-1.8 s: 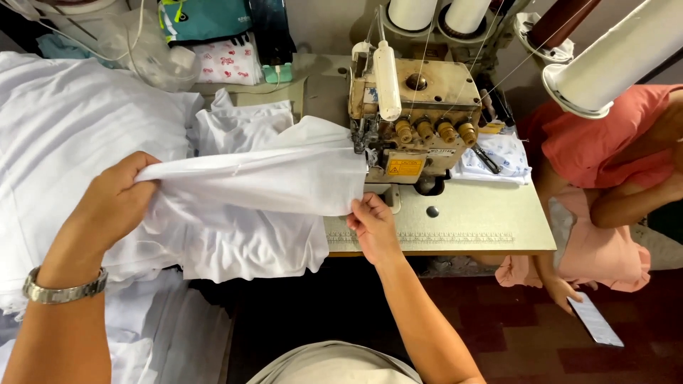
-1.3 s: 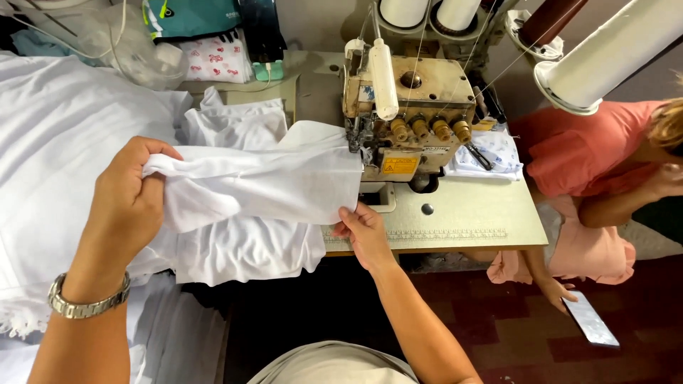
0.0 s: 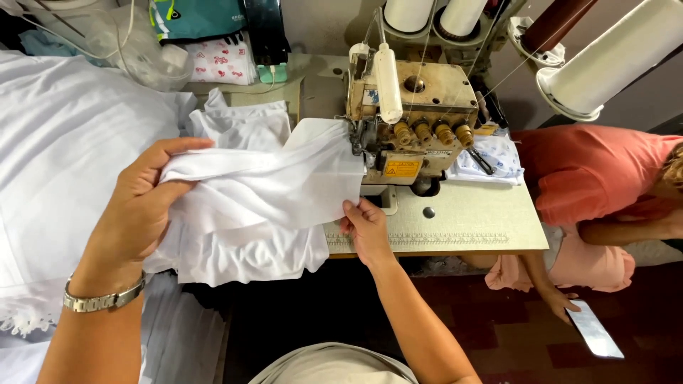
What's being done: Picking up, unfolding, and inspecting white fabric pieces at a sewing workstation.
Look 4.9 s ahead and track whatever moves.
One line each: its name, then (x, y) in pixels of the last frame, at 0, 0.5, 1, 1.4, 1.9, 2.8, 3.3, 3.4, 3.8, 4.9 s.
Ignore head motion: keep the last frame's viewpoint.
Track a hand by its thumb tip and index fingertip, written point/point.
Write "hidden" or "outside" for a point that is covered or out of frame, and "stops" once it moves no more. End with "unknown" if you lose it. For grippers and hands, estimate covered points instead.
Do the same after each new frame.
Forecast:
white fabric piece: (267, 183) (287, 179) (295, 174) (294, 173) (288, 168) (298, 177) (300, 180) stops
left hand: (190, 183)/(207, 153) (228, 179)/(228, 167) (241, 166)/(227, 171) (238, 158)/(234, 164) (229, 164)/(222, 159) (251, 188)/(233, 173) (255, 187)/(238, 176) (254, 186)/(237, 174) (249, 184)/(233, 179) (244, 182)/(238, 178)
right hand: (345, 204)/(342, 208) (346, 200)/(342, 205) (348, 200)/(344, 204) (349, 197)/(346, 199) (347, 200)/(347, 199) (353, 194)/(355, 197) stops

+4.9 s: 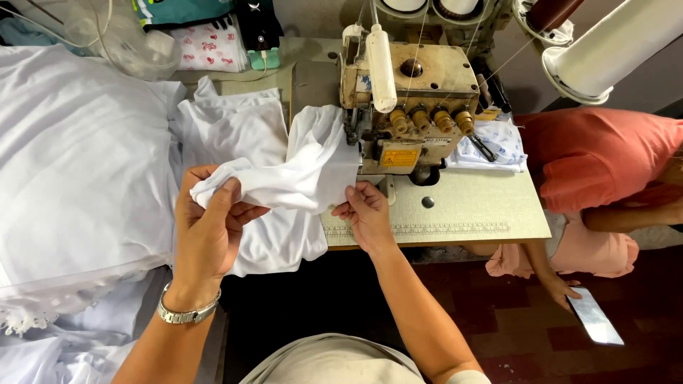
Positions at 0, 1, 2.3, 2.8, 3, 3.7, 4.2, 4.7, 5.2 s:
white fabric piece: (296, 173) (299, 169) (298, 171) (290, 168) (287, 163) (276, 181) (286, 224) (351, 261) (357, 240)
left hand: (230, 181)/(225, 177) (274, 203)/(251, 182) (269, 209)/(254, 203) (267, 214)/(243, 201) (266, 217)/(242, 200) (244, 241)/(244, 229) (269, 285)/(267, 279) (349, 313)/(339, 310) (361, 301)/(355, 292)
right hand: (348, 190)/(349, 192) (348, 189)/(350, 189) (352, 181)/(357, 178) (324, 194)/(327, 156) (322, 186)/(324, 147) (325, 180)/(322, 146) (320, 192)/(320, 161) (361, 172)/(359, 166) (374, 160)/(378, 150)

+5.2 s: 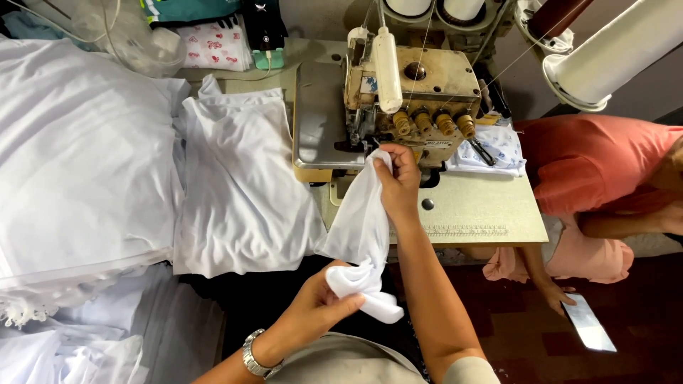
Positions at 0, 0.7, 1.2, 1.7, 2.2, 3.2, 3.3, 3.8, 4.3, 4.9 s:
white fabric piece: (361, 237) (362, 245) (331, 272) (308, 280) (264, 319) outside stops
white fabric piece: (81, 158) (81, 158) (81, 158) (81, 158) (81, 158) (81, 158) (81, 158) (78, 155) (104, 161) (254, 184)
left hand: (363, 297)/(357, 288) (356, 223)/(353, 214) (285, 244)/(276, 258) (182, 310)/(177, 318) outside (110, 226)/(94, 215) (115, 243)/(102, 233) (141, 273)/(138, 258) (72, 230)/(79, 233) (265, 216)/(258, 224)
right hand: (378, 160)/(382, 150) (390, 210)/(395, 193) (376, 307)/(389, 294) (425, 268)/(422, 263) (387, 282)/(378, 284) (193, 185)/(185, 176) (172, 193)/(168, 179) (151, 204)/(165, 204) (214, 206)/(211, 191) (292, 208)/(283, 205)

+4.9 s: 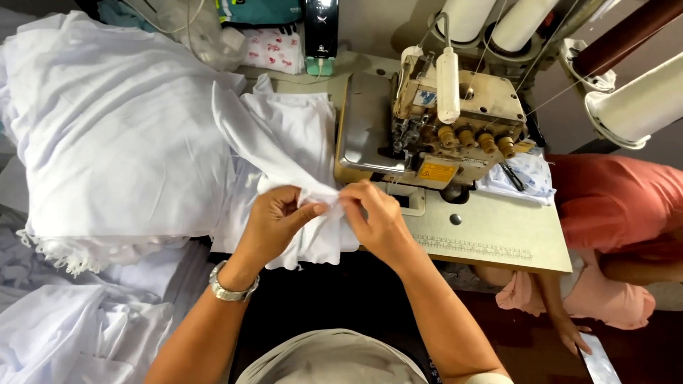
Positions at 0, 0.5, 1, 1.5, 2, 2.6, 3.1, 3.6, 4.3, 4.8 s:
white fabric piece: (288, 181) (360, 197) (385, 187) (335, 187) (340, 179) (338, 178) (345, 179) (352, 169) (349, 167) (339, 174)
left hand: (316, 205)/(308, 211) (254, 187)/(290, 195) (290, 82)/(288, 97) (359, 130)/(357, 135) (385, 174)/(390, 164) (384, 174)/(390, 161) (402, 184)/(396, 160) (403, 169)/(389, 124) (337, 154)/(336, 148) (312, 179)/(299, 158)
right hand: (342, 201)/(337, 196) (465, 194)/(449, 197) (534, 205)/(540, 209) (370, 199)/(374, 176) (398, 191)/(420, 168) (391, 196)/(397, 180) (408, 189)/(437, 163) (402, 177)/(431, 154) (392, 195)/(412, 179) (390, 192)/(388, 196)

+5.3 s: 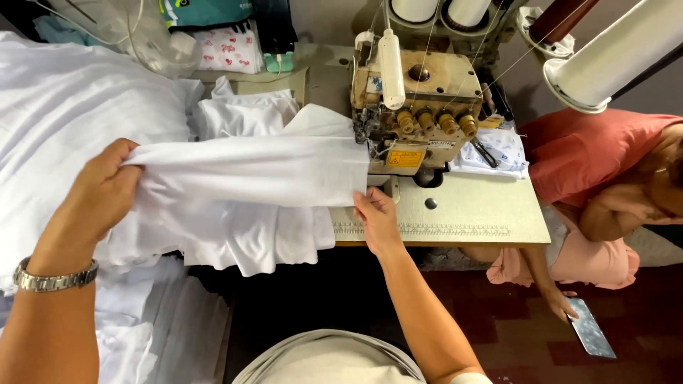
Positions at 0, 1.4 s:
left hand: (131, 170)/(147, 171) (184, 144)/(180, 137)
right hand: (354, 193)/(359, 205) (349, 206)/(345, 213)

